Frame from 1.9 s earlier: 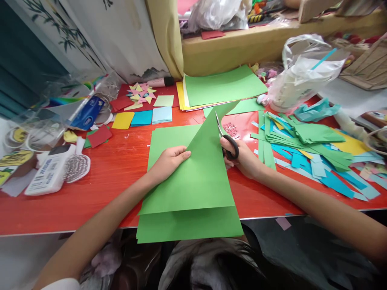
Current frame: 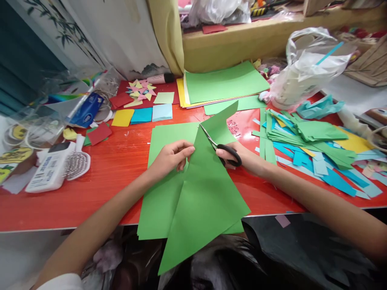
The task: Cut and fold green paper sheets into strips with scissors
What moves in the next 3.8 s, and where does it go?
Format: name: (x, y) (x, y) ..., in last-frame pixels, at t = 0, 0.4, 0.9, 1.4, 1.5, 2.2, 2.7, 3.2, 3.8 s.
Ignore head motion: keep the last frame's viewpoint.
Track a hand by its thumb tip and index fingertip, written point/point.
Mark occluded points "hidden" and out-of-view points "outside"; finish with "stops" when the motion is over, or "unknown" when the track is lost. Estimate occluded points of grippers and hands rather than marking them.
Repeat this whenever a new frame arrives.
black-handled scissors: (221, 150) (219, 155) (216, 159) (214, 160) (214, 160) (212, 161) stops
folded green paper sheet: (203, 197) (207, 203) (205, 206) (203, 210) (203, 210) (202, 213) (201, 212) stops
right hand: (213, 152)/(228, 164) (211, 159)/(226, 170) (207, 166)/(223, 175) stops

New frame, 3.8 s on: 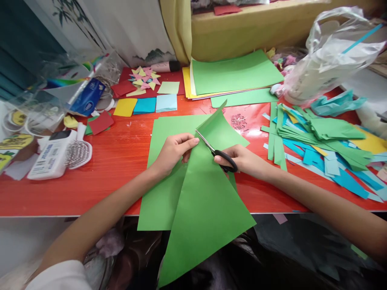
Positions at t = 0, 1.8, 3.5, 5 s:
black-handled scissors: (218, 155) (255, 123) (271, 114) (271, 114)
folded green paper sheet: (203, 208) (188, 168) hidden (201, 147)
green paper strip: hidden (218, 130) (201, 141) (199, 108)
left hand: (201, 139)/(195, 150) (166, 127)/(166, 122) unknown
right hand: (211, 161)/(227, 172) (251, 123)/(260, 108) (219, 145)/(209, 135) (218, 162)/(206, 133)

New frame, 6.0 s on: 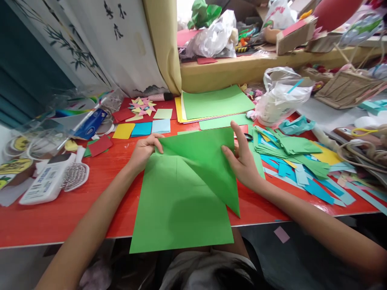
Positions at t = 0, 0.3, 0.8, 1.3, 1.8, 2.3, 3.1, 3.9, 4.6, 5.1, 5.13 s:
folded green paper sheet: (206, 160) (196, 168) (193, 161) (196, 152) (199, 147) (216, 181) (213, 193) (215, 198) (200, 199) stops
left hand: (157, 150)/(160, 151) (157, 137)/(163, 140) (167, 145)/(162, 128) (174, 156)/(175, 148) (169, 154)/(177, 149) (176, 152)/(184, 136) (184, 156)/(177, 155) (185, 158)/(179, 154) (182, 153)/(176, 152) stops
right hand: (223, 150)/(233, 120) (228, 144)/(217, 130) (224, 141)/(227, 119) (222, 143)/(215, 140) (246, 123)/(220, 126) (213, 151)/(212, 147) (202, 153)/(199, 156) (204, 150)/(199, 154) (196, 160)/(197, 166) stops

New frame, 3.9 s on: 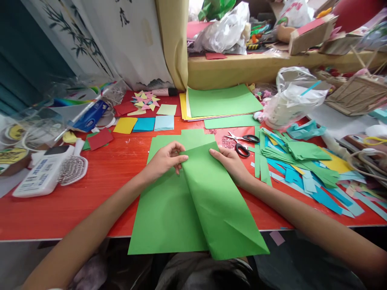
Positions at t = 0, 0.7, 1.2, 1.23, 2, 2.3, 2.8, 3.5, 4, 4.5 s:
folded green paper sheet: (220, 201) (204, 202) (203, 203) (203, 203) (219, 205) (220, 204) (220, 204) (220, 204) (219, 200) (217, 199)
right hand: (210, 150)/(204, 154) (202, 161)/(202, 166) (202, 159)/(203, 168) (202, 159)/(203, 167) (207, 155)/(207, 162) (207, 155)/(208, 160) (208, 153)/(209, 161) (209, 153)/(211, 162) (211, 149)/(216, 160) (211, 150)/(218, 160)

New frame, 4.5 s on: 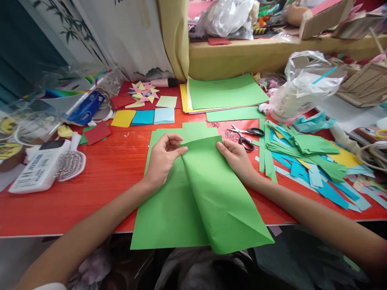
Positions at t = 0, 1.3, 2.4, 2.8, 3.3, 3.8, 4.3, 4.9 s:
folded green paper sheet: (221, 195) (222, 195) (225, 195) (226, 194) (228, 200) (225, 199) (219, 194) (207, 172)
left hand: (188, 148)/(182, 140) (187, 143)/(181, 148) (187, 144)/(183, 150) (186, 145)/(182, 151) (189, 147)/(183, 153) (185, 143)/(179, 150) (183, 139)/(175, 148) (190, 147)/(179, 153)
right hand: (216, 143)/(222, 154) (217, 142)/(218, 153) (218, 140)/(214, 148) (216, 141)/(212, 145) (218, 129)/(211, 124) (180, 138)/(180, 141) (178, 133)/(179, 135) (190, 113)/(189, 116)

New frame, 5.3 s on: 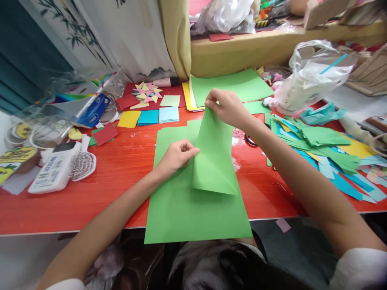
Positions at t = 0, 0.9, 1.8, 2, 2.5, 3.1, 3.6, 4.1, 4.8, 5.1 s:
folded green paper sheet: (214, 153) (224, 124) (209, 130) (206, 131) (209, 147) (203, 164) (205, 174) (201, 174) (202, 177) (205, 175)
green paper strip: (193, 128) (193, 128) (193, 128) (193, 128) (193, 128) (193, 128) (193, 128) (193, 128) (204, 127) (218, 108)
right hand: (207, 102)/(205, 105) (244, 67)/(241, 71) (186, 163)/(191, 163) (195, 166)/(200, 165) (222, 130)/(219, 121) (216, 135)/(212, 133) (214, 137)/(213, 141) (218, 126)/(217, 126) (206, 118)/(208, 116) (234, 74)/(232, 72)

